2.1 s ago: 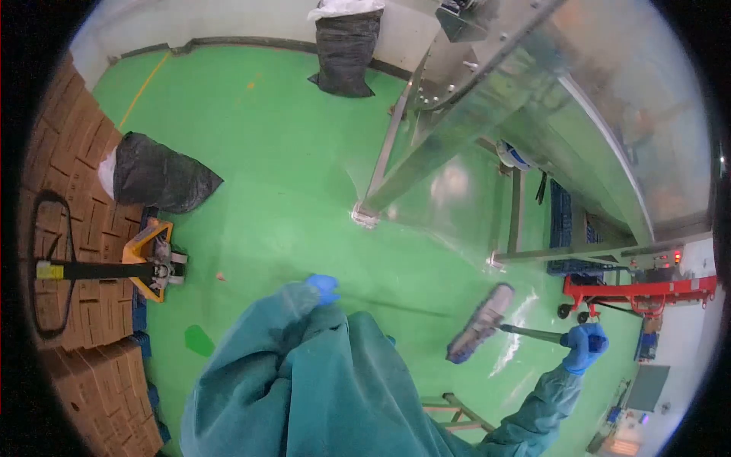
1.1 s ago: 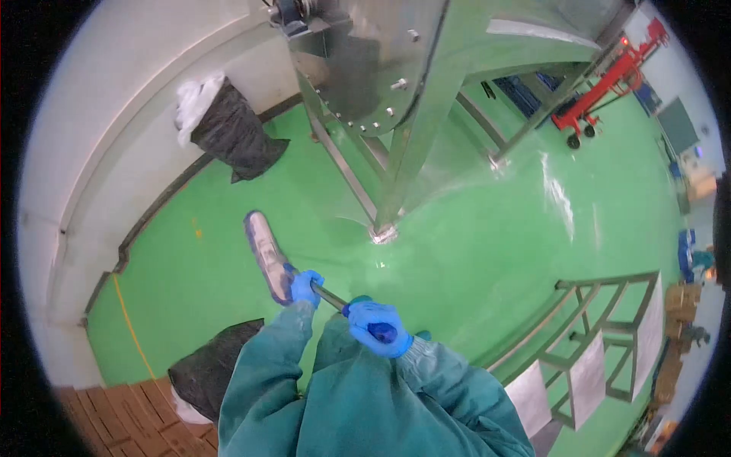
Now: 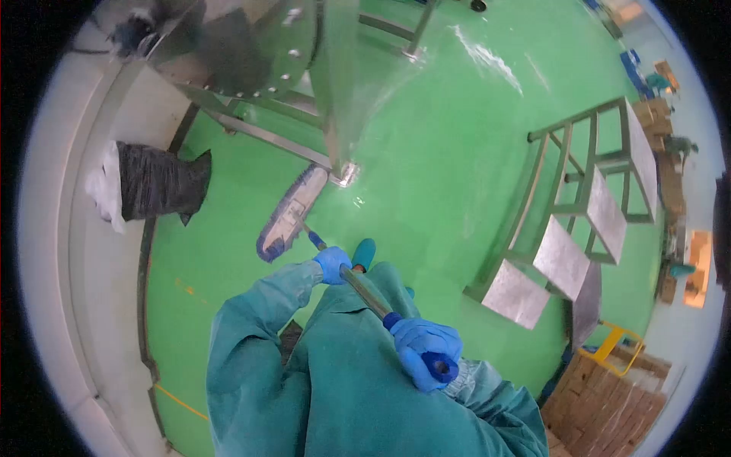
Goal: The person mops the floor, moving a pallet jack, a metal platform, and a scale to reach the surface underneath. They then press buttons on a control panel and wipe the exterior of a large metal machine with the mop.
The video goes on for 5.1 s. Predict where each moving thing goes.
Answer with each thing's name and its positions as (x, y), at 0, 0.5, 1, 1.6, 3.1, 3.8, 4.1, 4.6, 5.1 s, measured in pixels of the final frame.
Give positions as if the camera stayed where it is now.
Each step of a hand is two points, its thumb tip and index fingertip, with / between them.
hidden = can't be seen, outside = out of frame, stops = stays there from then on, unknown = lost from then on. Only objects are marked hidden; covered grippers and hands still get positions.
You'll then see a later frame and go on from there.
flat dust mop with blue-gripped metal handle: (292, 214) (411, 275) (493, 197) (561, 111) (594, 54) (592, 197) (551, 247) (577, 182) (580, 109)
left hand: (347, 279)/(339, 273) (430, 310)/(417, 309) (481, 228)/(471, 236) (529, 142)/(530, 151) (487, 52)/(485, 49) (508, 232)/(509, 231) (461, 266)/(461, 267) (523, 222)/(519, 220) (561, 162)/(556, 158)
right hand: (405, 351)/(409, 351) (513, 386)/(518, 385) (586, 305)/(594, 298) (614, 165)/(618, 166) (576, 50)/(579, 57) (688, 134)/(689, 137) (621, 220)/(614, 204) (638, 205)/(631, 192) (638, 149)/(632, 145)

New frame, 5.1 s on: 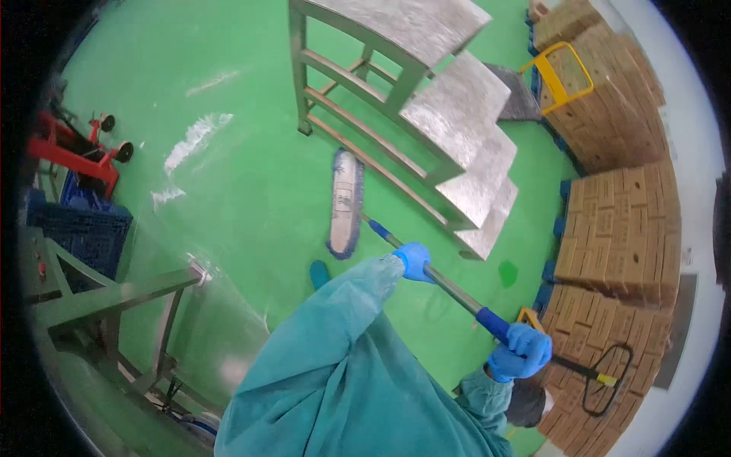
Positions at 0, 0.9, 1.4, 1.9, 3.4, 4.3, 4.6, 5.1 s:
flat dust mop with blue-gripped metal handle: (346, 205) (168, 134) (162, 152) (185, 259) (268, 446) (188, 384) (175, 341) (150, 244)
left hand: (431, 280)/(418, 272) (262, 186)/(251, 188) (278, 278)/(285, 282) (309, 307)/(314, 310) (256, 380)/(253, 384) (240, 327)/(240, 331) (240, 282)/(245, 292) (214, 193)/(221, 203)
right hand: (539, 339)/(528, 355) (286, 91)/(288, 98) (198, 44)/(201, 54) unknown

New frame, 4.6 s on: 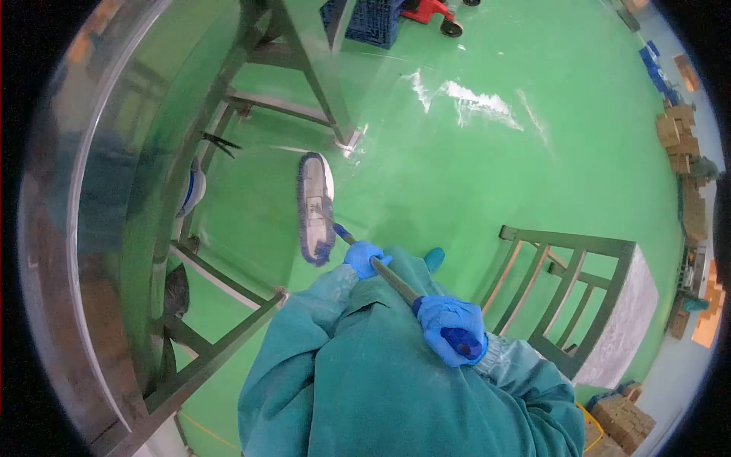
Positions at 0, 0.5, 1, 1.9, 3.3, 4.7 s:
flat dust mop with blue-gripped metal handle: (316, 209) (439, 188) (475, 134) (388, 158) (191, 251) (275, 220)
left hand: (389, 262)/(377, 264) (476, 228)/(467, 237) (476, 212)/(466, 201) (316, 261)/(313, 265) (230, 257)/(229, 256) (338, 284)/(327, 278)
right hand: (434, 332)/(433, 325) (552, 308)/(559, 308) (492, 283)/(490, 275) (416, 138)/(430, 147) (190, 296)/(189, 291) (385, 377)/(381, 378)

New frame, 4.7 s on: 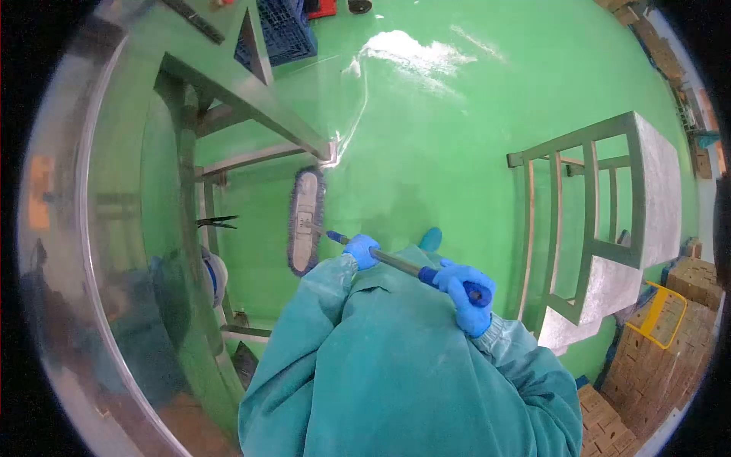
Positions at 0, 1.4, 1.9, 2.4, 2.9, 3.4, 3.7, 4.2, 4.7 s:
flat dust mop with blue-gripped metal handle: (306, 222) (406, 10) outside outside outside outside outside outside outside
left hand: (380, 257)/(370, 258) (480, 42)/(475, 46) (488, 22)/(481, 28) (459, 1)/(451, 1) (376, 13)/(372, 19) outside/(421, 5) (475, 7)/(469, 12) outside outside
right hand: (447, 284)/(445, 286) (538, 8)/(544, 8) outside outside outside outside outside outside unknown

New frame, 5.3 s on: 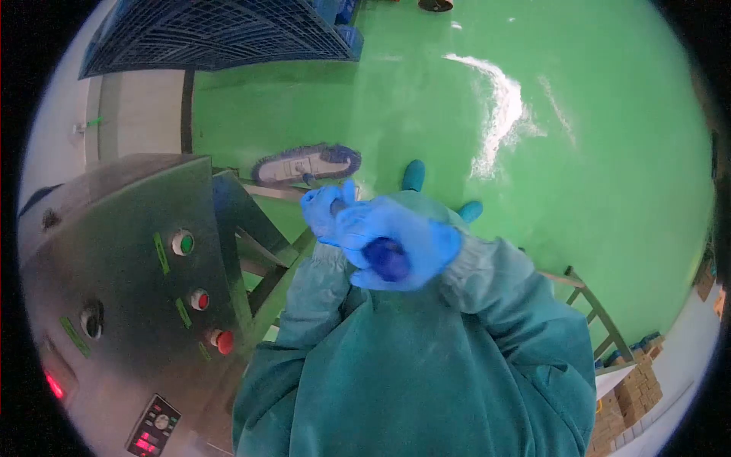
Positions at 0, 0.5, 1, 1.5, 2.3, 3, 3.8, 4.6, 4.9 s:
flat dust mop with blue-gripped metal handle: (306, 167) (284, 147) (307, 101) (436, 144) (525, 151) (606, 232) (569, 339) (572, 326) (612, 305)
left hand: (354, 188)/(346, 202) (323, 165)/(319, 171) (378, 147)/(371, 146) (466, 205)/(450, 202) (476, 166)/(473, 166) (557, 250)/(557, 249) (534, 348)/(528, 347) (553, 297)/(552, 300) (584, 302)/(583, 300)
right hand: (358, 280)/(374, 266) (340, 189)/(344, 186) (437, 193)/(436, 190) (556, 302)/(556, 305) (571, 299)/(575, 297) (574, 382)/(576, 385) outside (593, 387)/(595, 387) (596, 409)/(599, 410)

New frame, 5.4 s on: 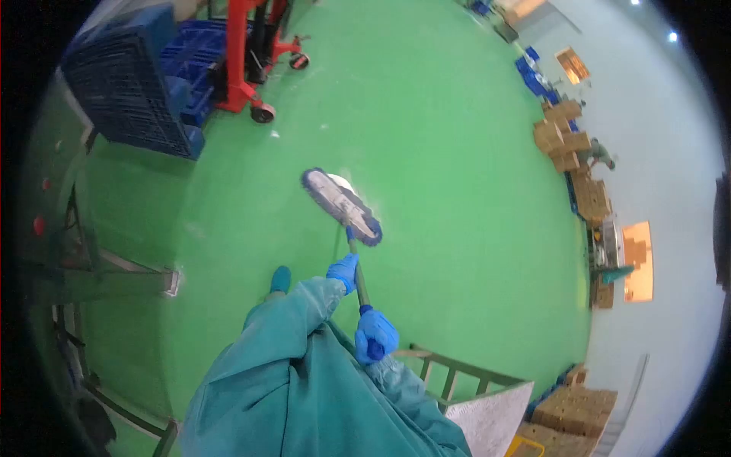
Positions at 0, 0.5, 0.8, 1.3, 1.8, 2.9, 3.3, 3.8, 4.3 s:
flat dust mop with blue-gripped metal handle: (342, 207) (302, 229) (305, 247) (262, 195) (241, 201) (96, 340) (95, 312) (130, 197) (130, 140)
left hand: (361, 269)/(354, 258) (191, 341)/(188, 343) (216, 382)/(215, 383) (188, 290)/(190, 292) (192, 292)/(194, 299) (170, 262)/(166, 279) (167, 260)/(168, 272) (230, 177)/(228, 193) (214, 177)/(199, 187)
right hand: (359, 330)/(365, 329) (403, 307)/(400, 313) (421, 255)/(420, 263) (407, 202)/(405, 213) (364, 140)/(367, 152) (65, 284)/(74, 262) (117, 250)/(117, 248) (154, 182)/(159, 174) (202, 121)/(205, 121)

